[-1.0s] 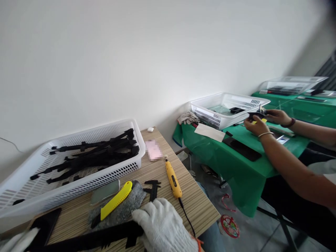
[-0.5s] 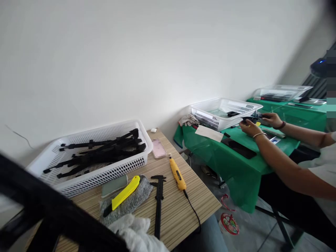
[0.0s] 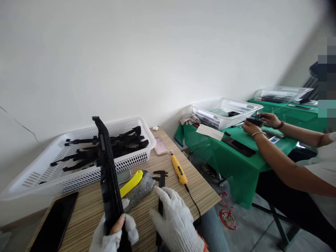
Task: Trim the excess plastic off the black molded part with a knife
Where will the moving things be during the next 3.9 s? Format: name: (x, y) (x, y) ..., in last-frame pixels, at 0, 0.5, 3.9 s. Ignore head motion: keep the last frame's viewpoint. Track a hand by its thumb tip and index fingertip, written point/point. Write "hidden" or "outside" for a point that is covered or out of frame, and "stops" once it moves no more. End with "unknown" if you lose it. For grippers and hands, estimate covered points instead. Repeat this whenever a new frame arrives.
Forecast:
yellow utility knife: (130, 185) (130, 185) (143, 204)
black caliper: (161, 196) (160, 180) (161, 183)
right hand: (157, 214)/(154, 191) (163, 189)/(158, 181) (139, 221)/(143, 210)

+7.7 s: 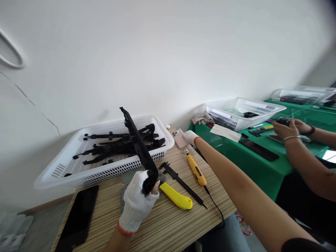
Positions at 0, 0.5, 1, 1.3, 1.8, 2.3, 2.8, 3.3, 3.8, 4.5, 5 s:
long black molded plastic part: (140, 148) (139, 146) (138, 145) (140, 144) (141, 140) (142, 137) (140, 134) (141, 134) (145, 134) (150, 133) (152, 125)
yellow utility knife: (174, 195) (174, 195) (174, 195) (174, 195) (169, 192) (186, 187) (188, 188) (188, 189) (178, 193) (177, 198) (177, 194)
left hand: (155, 179)/(153, 174) (155, 180)/(151, 173) (155, 180)/(152, 173) (154, 179)/(150, 170) (155, 176)/(150, 169) (143, 172)/(151, 171) (160, 181)/(157, 170) (155, 175)/(158, 178) unknown

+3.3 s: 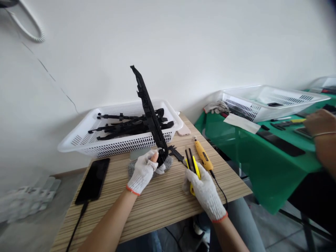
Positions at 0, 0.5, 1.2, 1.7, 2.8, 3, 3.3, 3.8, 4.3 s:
long black molded plastic part: (149, 112) (153, 112) (158, 112) (160, 105) (172, 115) (172, 115) (171, 115) (166, 114) (156, 108)
yellow utility knife: (192, 167) (182, 170) (180, 174) (180, 171) (181, 175) (181, 175) (182, 177) (182, 178) (179, 179)
right hand: (185, 171)/(185, 169) (180, 177)/(176, 171) (179, 179)/(175, 173) (179, 177)/(177, 168) (179, 180)/(175, 171) (179, 180)/(176, 171) (180, 182)/(176, 170) (180, 182)/(177, 171) (178, 188)/(172, 169)

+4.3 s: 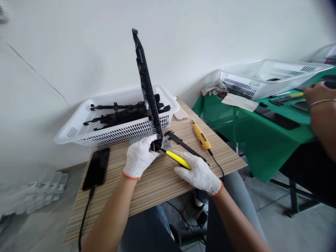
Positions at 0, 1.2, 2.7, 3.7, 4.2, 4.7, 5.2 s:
long black molded plastic part: (148, 91) (127, 95) (126, 96) (125, 94) (123, 88) (126, 91) (126, 84)

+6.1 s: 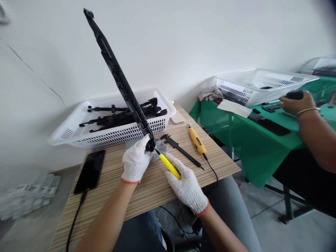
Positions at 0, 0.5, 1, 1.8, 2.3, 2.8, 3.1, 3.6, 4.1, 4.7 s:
long black molded plastic part: (122, 83) (122, 83) (121, 80) (133, 102) (137, 102) (137, 101) (139, 99) (141, 98) (143, 101) (141, 97)
yellow utility knife: (169, 165) (170, 164) (173, 168) (170, 157) (168, 158) (177, 149) (178, 150) (172, 157) stops
left hand: (149, 149)/(148, 136) (150, 148)/(148, 136) (151, 149)/(147, 137) (151, 151)/(149, 139) (153, 152)/(151, 140) (154, 151)/(151, 141) (156, 149)/(150, 141) (156, 151)/(151, 143) (155, 153)/(151, 144) (154, 154)/(149, 144)
right hand: (166, 171)/(164, 155) (167, 170)/(164, 154) (170, 162)/(167, 165) (169, 162)/(165, 150) (168, 164)/(164, 152) (172, 159)/(170, 147) (172, 159)/(170, 147) (170, 166)/(167, 156) (173, 166)/(172, 162) (172, 165)/(171, 160)

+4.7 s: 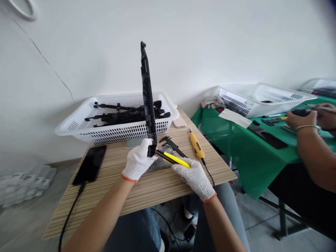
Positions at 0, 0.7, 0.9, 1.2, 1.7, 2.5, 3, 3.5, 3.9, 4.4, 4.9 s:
long black molded plastic part: (148, 98) (167, 108) (168, 108) (169, 107) (167, 107) (161, 108) (161, 105) (163, 99) (165, 98) (158, 103) (156, 117)
yellow utility knife: (174, 159) (176, 160) (176, 160) (175, 160) (175, 159) (174, 161) (175, 160) (172, 164) (168, 164) (180, 156) (183, 156)
left hand: (154, 153)/(151, 143) (155, 158)/(155, 148) (154, 158)/(155, 148) (154, 157)/(153, 147) (153, 156)/(152, 147) (156, 154)/(154, 147) (155, 155)/(153, 145) (153, 152)/(151, 147) (151, 151)/(150, 145) (155, 150)/(151, 144) (150, 141)/(146, 143)
right hand: (171, 166)/(170, 161) (174, 164)/(173, 160) (173, 164)/(173, 161) (173, 165)/(172, 160) (173, 164)/(173, 161) (173, 166)/(171, 162) (172, 166)/(171, 160) (174, 168)/(170, 157) (174, 169)/(173, 165) (175, 162)/(178, 164) (175, 160)/(176, 162)

